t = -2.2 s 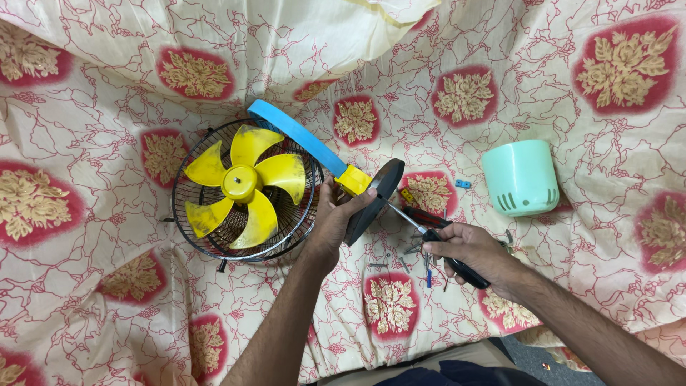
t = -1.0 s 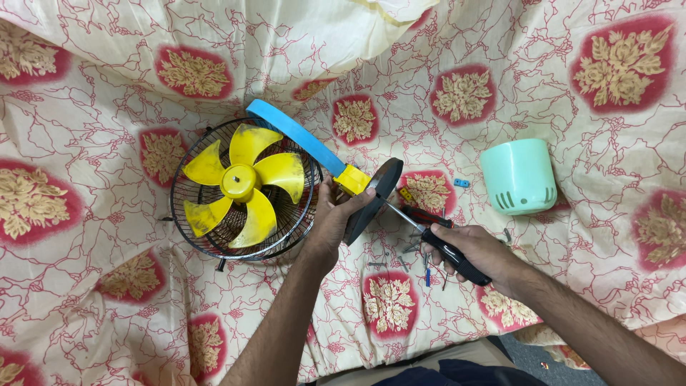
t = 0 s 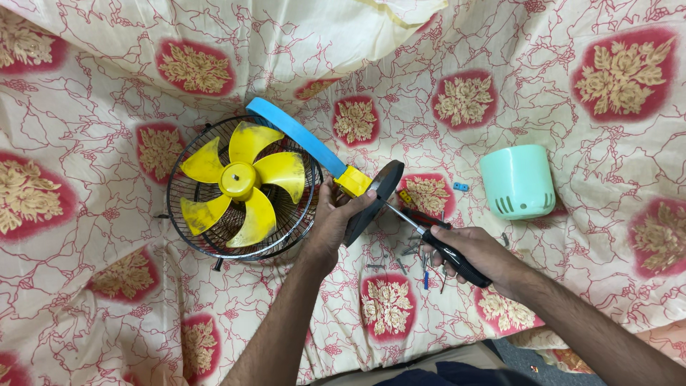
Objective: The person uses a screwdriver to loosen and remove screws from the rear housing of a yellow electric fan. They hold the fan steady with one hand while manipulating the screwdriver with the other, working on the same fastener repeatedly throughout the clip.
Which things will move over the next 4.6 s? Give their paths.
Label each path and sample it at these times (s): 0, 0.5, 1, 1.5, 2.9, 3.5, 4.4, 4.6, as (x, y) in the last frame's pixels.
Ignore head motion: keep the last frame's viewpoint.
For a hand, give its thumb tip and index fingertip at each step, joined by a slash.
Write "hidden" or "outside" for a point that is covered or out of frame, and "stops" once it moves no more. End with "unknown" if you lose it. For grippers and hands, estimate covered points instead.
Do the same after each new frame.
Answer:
right hand: (437, 231)/(428, 253) (435, 231)/(429, 254) (434, 232)/(434, 255) (430, 243)/(433, 249) (435, 233)/(428, 254) (430, 245)/(432, 244) (437, 230)/(440, 246) (433, 245)/(441, 244)

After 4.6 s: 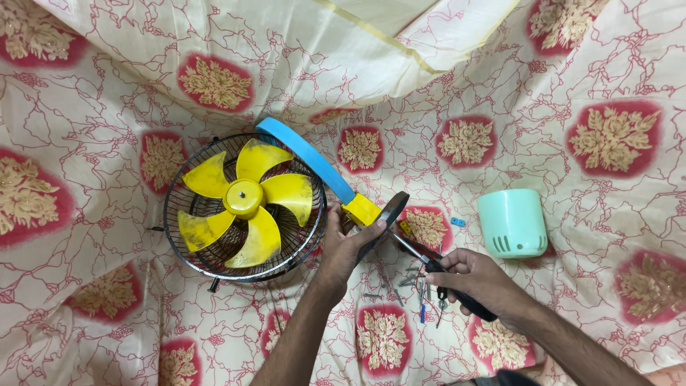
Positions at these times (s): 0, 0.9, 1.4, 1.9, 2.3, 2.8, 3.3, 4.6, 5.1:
right hand: (432, 277)/(438, 276) (437, 268)/(445, 276) (433, 275)/(439, 273) (431, 269)/(436, 284) (435, 270)/(438, 284) (428, 283)/(442, 279) (431, 275)/(437, 293) (428, 273)/(442, 275) (424, 279)/(432, 276)

